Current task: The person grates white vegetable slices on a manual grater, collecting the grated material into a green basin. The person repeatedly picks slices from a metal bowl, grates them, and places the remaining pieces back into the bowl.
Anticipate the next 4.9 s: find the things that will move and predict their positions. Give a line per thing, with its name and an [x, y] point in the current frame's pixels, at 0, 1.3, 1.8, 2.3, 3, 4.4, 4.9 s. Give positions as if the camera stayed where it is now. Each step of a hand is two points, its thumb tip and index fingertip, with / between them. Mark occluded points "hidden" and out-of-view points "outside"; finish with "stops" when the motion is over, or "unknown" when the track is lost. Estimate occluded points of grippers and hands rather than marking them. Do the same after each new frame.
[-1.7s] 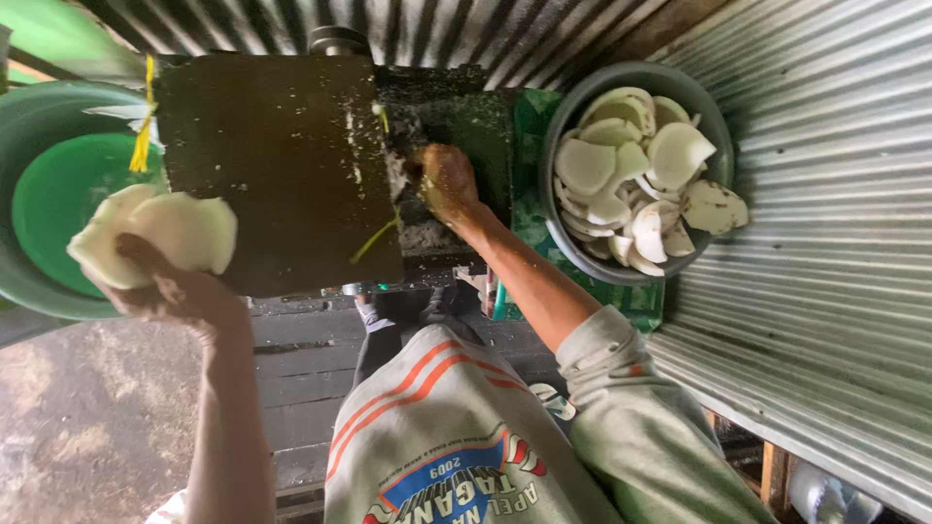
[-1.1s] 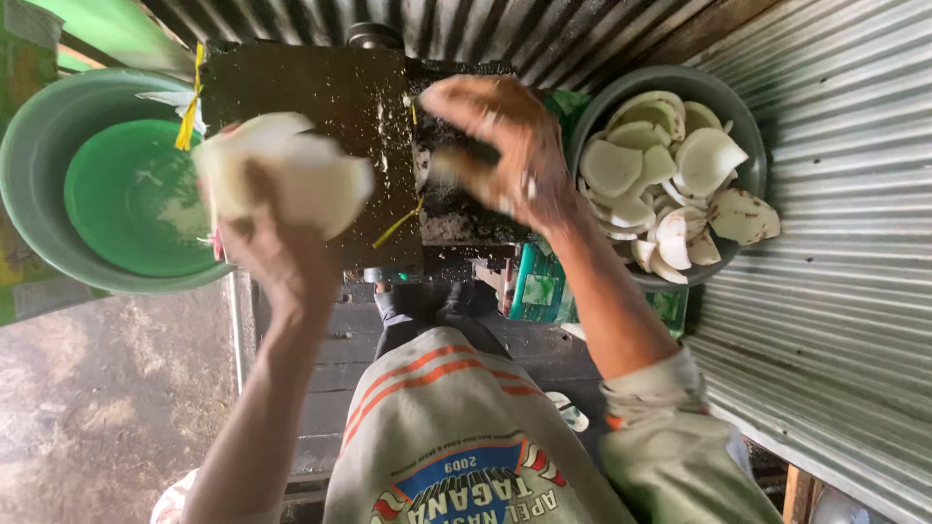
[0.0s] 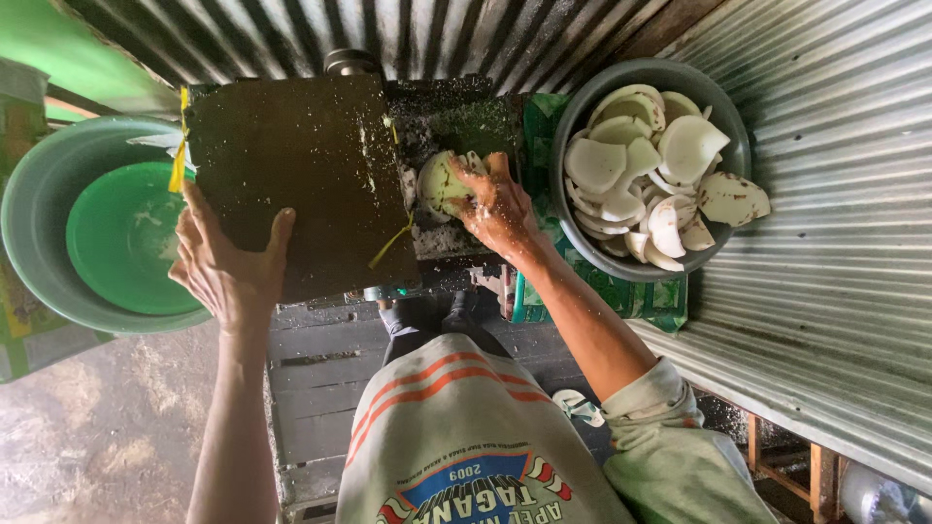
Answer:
stack of white coconut slices: [447, 182] [446, 163] [432, 163] [429, 170] stops
right hand: [455, 206]/[457, 161] [450, 185]/[452, 147] [462, 180]/[451, 168] [452, 173]/[450, 165] [443, 188]/[450, 160] [432, 192]/[442, 154] [447, 178]/[453, 150]

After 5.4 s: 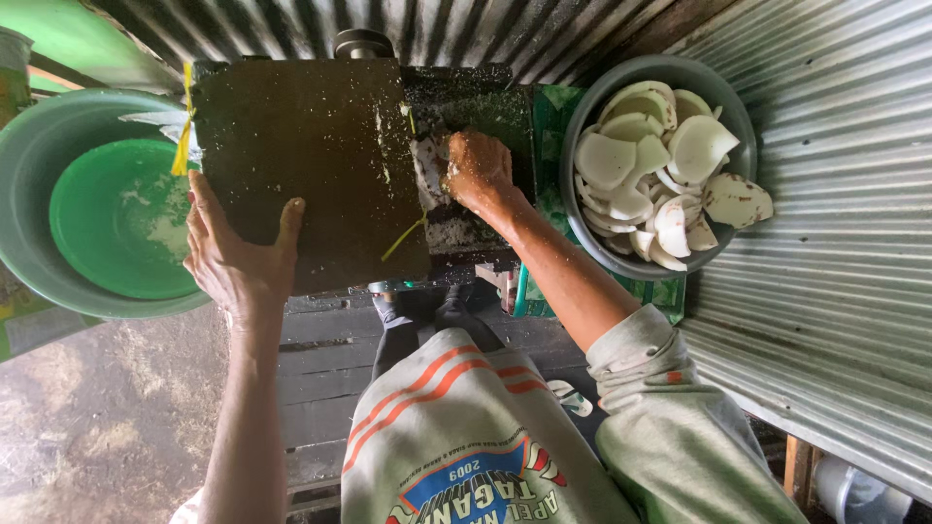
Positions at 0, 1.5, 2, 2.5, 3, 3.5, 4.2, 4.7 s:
left hand: [301, 204]/[185, 173] [304, 206]/[191, 175] [300, 204]/[188, 178] [298, 210]/[187, 179] [301, 207]/[186, 180] [288, 210]/[180, 188] [272, 234]/[208, 233] [273, 231]/[209, 231]
right hand: [463, 156]/[460, 164] [451, 182]/[449, 147] [445, 167]/[443, 150] [458, 160]/[448, 137] [452, 164]/[454, 158] [450, 156]/[438, 157] [450, 175]/[435, 164] [452, 161]/[440, 161]

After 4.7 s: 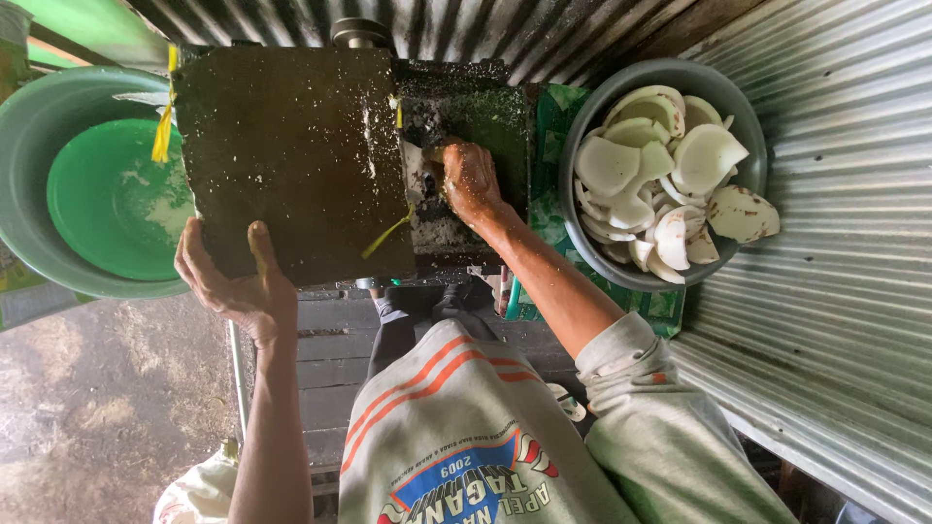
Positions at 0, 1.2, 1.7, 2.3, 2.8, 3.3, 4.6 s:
rounded white coconut slice: [606, 164] [606, 164] [606, 164] [606, 164] [614, 172] [628, 142] [443, 185]
left hand: [256, 222]/[192, 219] [242, 221]/[202, 222] [243, 221]/[200, 224] [236, 221]/[199, 221] [248, 221]/[212, 223] [247, 220]/[211, 217] [240, 219]/[182, 208]
right hand: [445, 159]/[434, 158] [447, 141]/[447, 166] [440, 151]/[443, 161] [473, 154]/[468, 143] [599, 172]/[600, 152] [640, 140]/[635, 125] [463, 208]/[462, 177]

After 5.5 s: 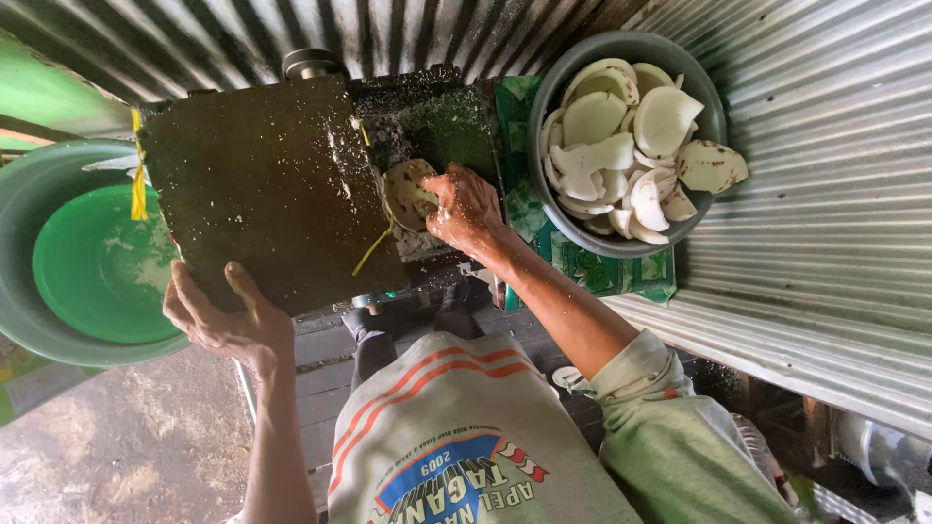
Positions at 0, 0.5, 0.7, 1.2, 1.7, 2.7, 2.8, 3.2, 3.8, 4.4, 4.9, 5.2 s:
rounded white coconut slice: [409, 192] [407, 190] [407, 191] [400, 184] [397, 179] [403, 185] [401, 186] [400, 185] [395, 182] [400, 181] [393, 181] [390, 178]
right hand: [435, 220]/[431, 185] [429, 218]/[427, 191] [428, 217]/[426, 191] [423, 203]/[422, 181] [414, 199]/[415, 170] [430, 201]/[423, 172] [424, 198]/[425, 177] [421, 194]/[422, 182] [422, 186]/[411, 163] [424, 171]/[412, 149] [412, 171]/[410, 154] [405, 163]/[394, 136]

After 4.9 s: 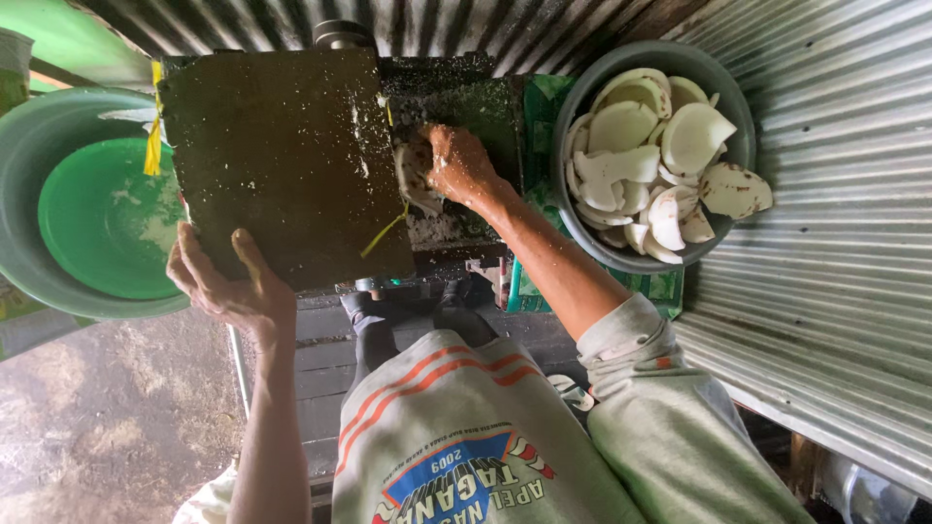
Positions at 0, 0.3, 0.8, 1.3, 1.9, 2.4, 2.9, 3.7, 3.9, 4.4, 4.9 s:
right hand: [434, 162]/[434, 143] [430, 153]/[422, 124] [452, 177]/[447, 178] [455, 179]/[451, 168] [441, 154]/[450, 180] [442, 188]/[441, 167] [453, 161]/[445, 128] [442, 163]/[432, 138] [459, 179]/[440, 165] [453, 170]/[432, 162] [452, 162]/[442, 165]

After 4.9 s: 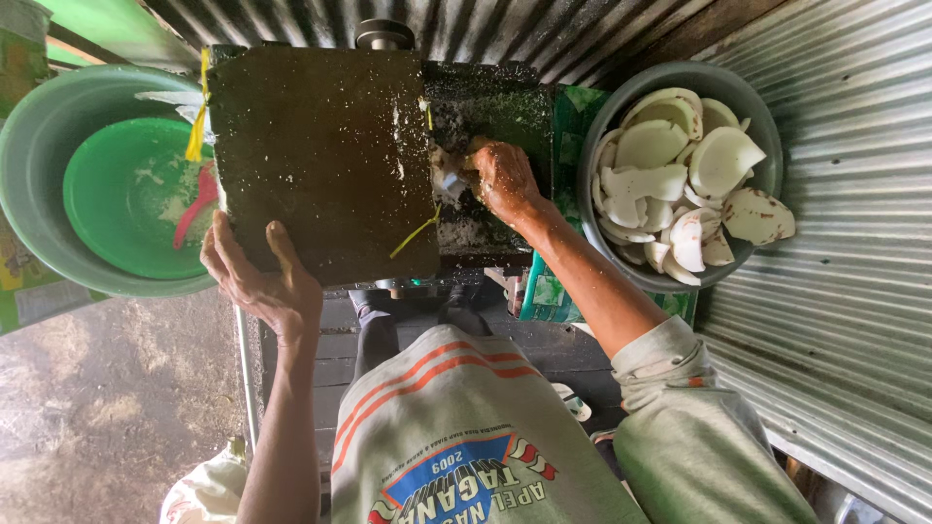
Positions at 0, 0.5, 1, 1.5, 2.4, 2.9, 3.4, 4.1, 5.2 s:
long irregular coconut slice: [644, 185] [644, 185] [644, 185] [644, 185] [644, 185] [644, 185] [620, 175] [526, 144] [469, 153]
left hand: [271, 224]/[215, 210] [271, 223]/[214, 209] [274, 221]/[216, 207] [273, 219]/[215, 208] [259, 226]/[215, 210] [263, 217]/[208, 205] [288, 204]/[229, 202] [262, 213]/[212, 204] [256, 213]/[202, 200]
right hand: [488, 165]/[478, 166] [482, 165]/[467, 165] [461, 162]/[454, 160] [473, 156]/[452, 153] [459, 176]/[461, 183] [614, 187]/[615, 164] [631, 219]/[630, 221] [577, 187]/[589, 142] [485, 187]/[492, 135]

